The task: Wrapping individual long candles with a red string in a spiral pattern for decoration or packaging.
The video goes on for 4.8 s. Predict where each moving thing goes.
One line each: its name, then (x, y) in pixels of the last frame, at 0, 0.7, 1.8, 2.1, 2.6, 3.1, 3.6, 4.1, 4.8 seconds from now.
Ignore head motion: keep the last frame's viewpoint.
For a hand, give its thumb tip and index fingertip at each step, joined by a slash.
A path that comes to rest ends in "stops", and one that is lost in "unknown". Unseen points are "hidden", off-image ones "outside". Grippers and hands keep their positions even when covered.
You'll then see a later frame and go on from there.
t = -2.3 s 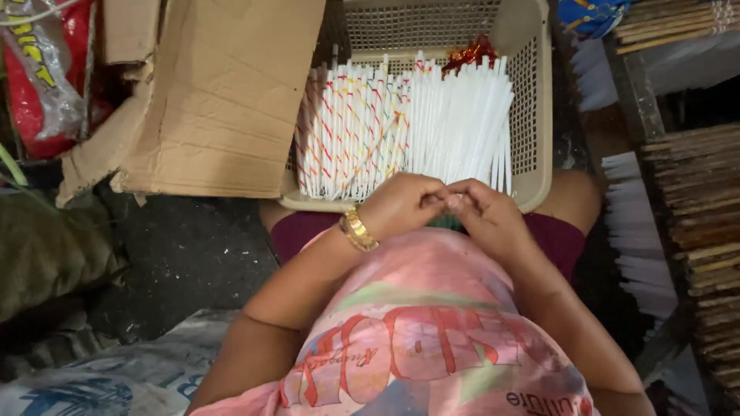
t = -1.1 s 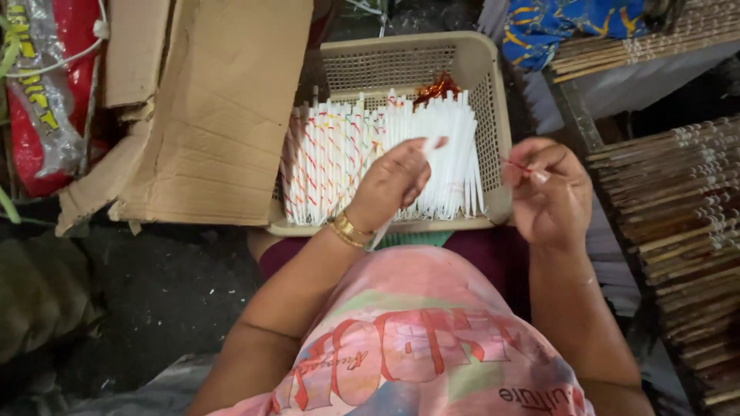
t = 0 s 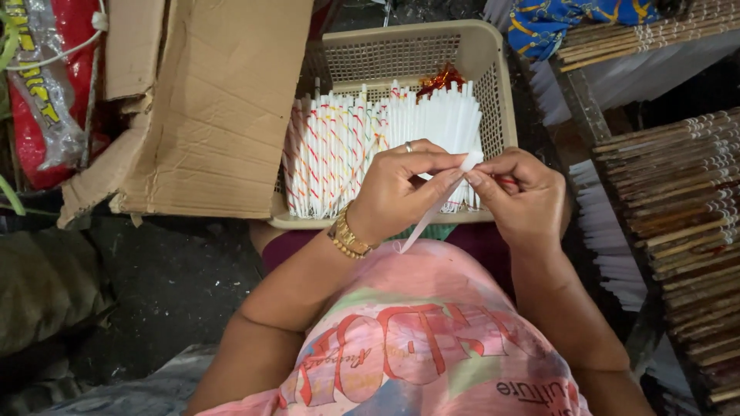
long white candle: (443, 198) (436, 195) (411, 183) (405, 186) (418, 145) (409, 111) (394, 101) (347, 113) (355, 105)
red string: (499, 178) (477, 153) (411, 175) (403, 176) (420, 159) (420, 167) (421, 152) (440, 179) (432, 179)
left hand: (457, 171)/(466, 156) (461, 173)/(467, 143) (387, 108)/(403, 94) (387, 105)/(403, 92) (419, 146)/(417, 113) (412, 143)/(412, 117) (435, 176)/(422, 128) (432, 181)/(415, 132) (430, 182)/(413, 133)
right hand: (465, 173)/(475, 169) (492, 155)/(488, 157) (422, 189)/(419, 193) (413, 192)/(415, 199) (435, 179)/(432, 181) (431, 182)/(430, 184) (440, 174)/(441, 175) (447, 173)/(462, 177) (435, 182)/(438, 179)

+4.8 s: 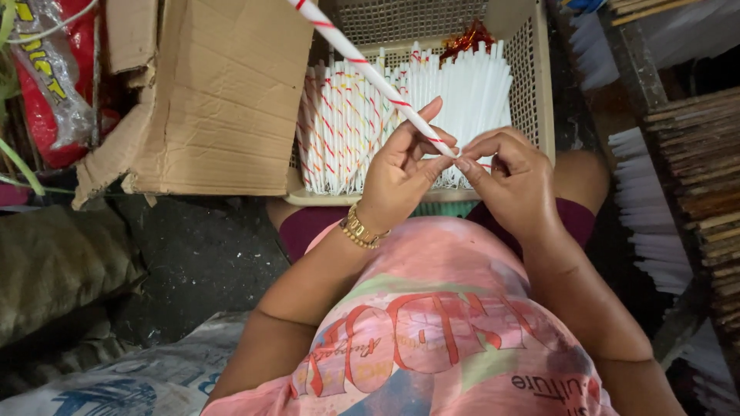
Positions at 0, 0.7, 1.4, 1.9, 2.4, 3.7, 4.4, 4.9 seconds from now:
long white candle: (370, 73) (350, 87) (344, 88) (355, 93) (350, 102) hidden hidden hidden
red string: (456, 156) (464, 160) (456, 169) (457, 162) (455, 166) (625, 143) (547, 148) (529, 157)
left hand: (452, 159)/(435, 104) (453, 161)/(430, 102) (446, 165)/(408, 101) (450, 164)/(428, 106) (449, 162)/(422, 100) (363, 150)/(355, 130) (426, 144)/(417, 133) (438, 123)/(463, 117)
right hand: (458, 158)/(462, 155) (481, 157)/(479, 145) (460, 171)/(455, 167) (465, 167)/(461, 164) (462, 168)/(458, 162) (621, 143)/(618, 106) (554, 152)/(545, 127) (533, 161)/(534, 121)

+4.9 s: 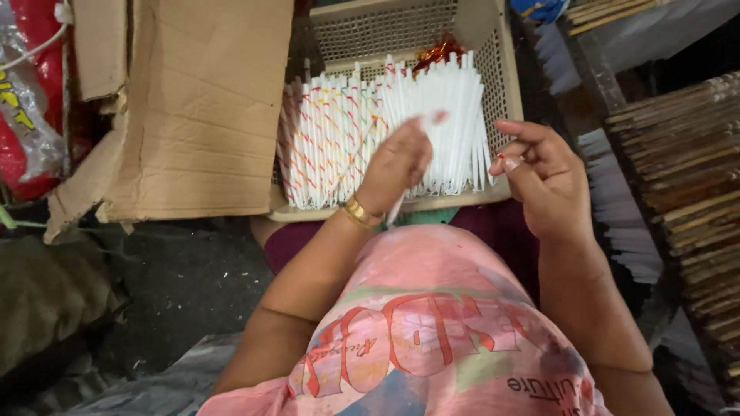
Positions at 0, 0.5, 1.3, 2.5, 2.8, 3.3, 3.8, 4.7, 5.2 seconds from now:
long white candle: (414, 165) (459, 168) (454, 191) (445, 183) (446, 187) (443, 188) (445, 192) (431, 142) (418, 101)
red string: (502, 158) (506, 159) (493, 168) (484, 148) (488, 147) (487, 142) (480, 144) (432, 153) (429, 151)
left hand: (413, 130)/(437, 123) (476, 161)/(484, 134) (476, 166)/(486, 151) (458, 155)/(478, 130) (463, 160)/(476, 128) (461, 153)/(472, 126) (460, 158)/(473, 132) (434, 116)/(434, 105) (423, 124)/(416, 89)
right hand: (506, 162)/(504, 123) (490, 153)/(512, 111) (481, 166)/(491, 162) (488, 156)/(494, 155) (491, 154)/(492, 149) (507, 148)/(499, 148) (495, 146)/(483, 146) (440, 163)/(441, 164) (442, 164)/(442, 167)

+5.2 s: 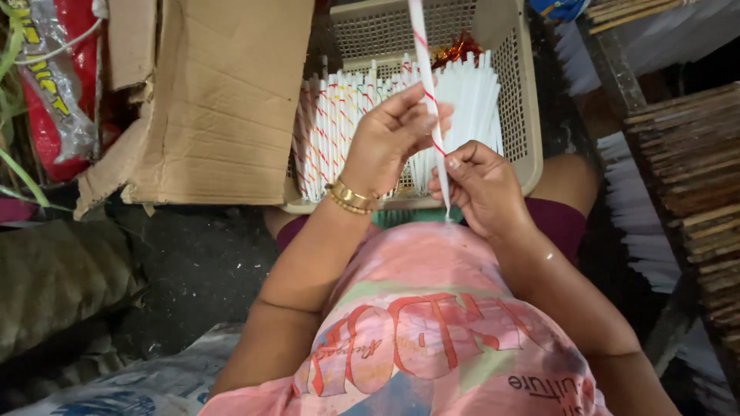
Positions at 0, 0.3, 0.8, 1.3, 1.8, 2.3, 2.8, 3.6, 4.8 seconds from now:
long white candle: (430, 98) (439, 93) (421, 78) (382, 86) (363, 103) (350, 137) (359, 135) (346, 151) hidden
red string: (439, 148) (446, 151) (445, 126) (455, 151) (448, 150) (460, 161) (459, 168) (466, 166) hidden
left hand: (434, 119)/(428, 86) (441, 129)/(438, 98) (454, 152)/(444, 98) (460, 163)/(443, 107) (452, 163)/(422, 101) (447, 164)/(412, 97) (457, 173)/(418, 100) (452, 168)/(446, 120) (402, 136)/(404, 130)
right hand: (452, 161)/(452, 164) (455, 160)/(456, 163) (457, 152)/(459, 152) (472, 152)/(479, 156) (463, 161)/(471, 170) (462, 165)/(477, 178) (461, 171)/(477, 189) (470, 157)/(485, 166) outside

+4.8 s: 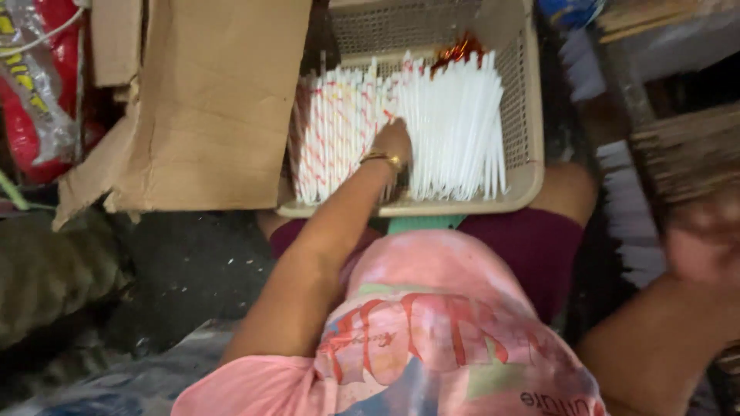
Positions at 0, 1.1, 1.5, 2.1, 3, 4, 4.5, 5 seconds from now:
long white candle: hidden (457, 137) (454, 168) (455, 184) (459, 199) (443, 204) (433, 172) (416, 152)
red string: hidden (504, 161) (489, 173) (496, 170) (520, 182) (487, 156) (470, 141) (416, 151)
left hand: (399, 136)/(401, 129) (443, 153)/(448, 119) (466, 166)/(473, 139) (477, 175)/(479, 142) (476, 177)/(487, 156) (474, 176)/(483, 140) (443, 122)/(466, 113) (379, 74)/(408, 60)
right hand: outside (506, 164)/(509, 156) (491, 148)/(500, 145) (489, 153)/(499, 153) (484, 167)/(501, 166) (502, 158)/(500, 160) (493, 155)/(488, 155) (430, 176)/(432, 183)

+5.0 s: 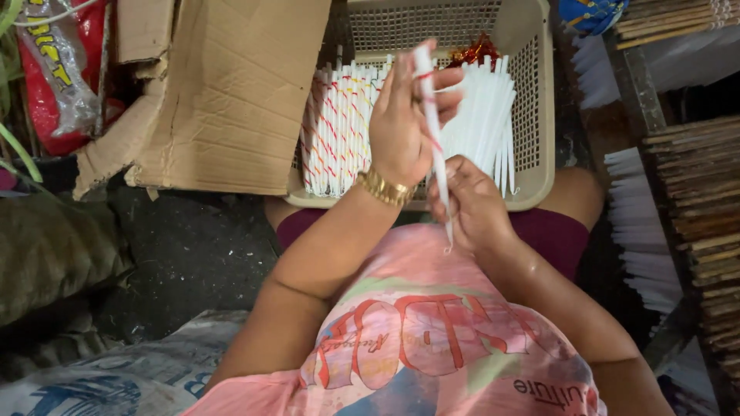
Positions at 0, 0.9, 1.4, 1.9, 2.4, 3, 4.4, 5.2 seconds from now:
long white candle: (436, 144) (454, 91) (441, 79) (403, 82) (372, 76) (389, 77) hidden hidden
red string: (436, 143) (456, 151) (475, 158) (490, 160) (492, 173) (497, 162) hidden hidden
left hand: (407, 64)/(435, 53) (454, 137)/(458, 100) (469, 158)/(460, 99) (472, 165)/(457, 106) (466, 164)/(441, 98) (467, 158)/(472, 122) (408, 155)/(424, 124) (447, 71)/(439, 68)
right hand: (447, 170)/(448, 177) (466, 162)/(464, 166) (475, 156)/(476, 159) (486, 157)/(499, 160) (474, 168)/(492, 176) (491, 157)/(507, 164) (561, 176)/(584, 164) (570, 169)/(591, 157)

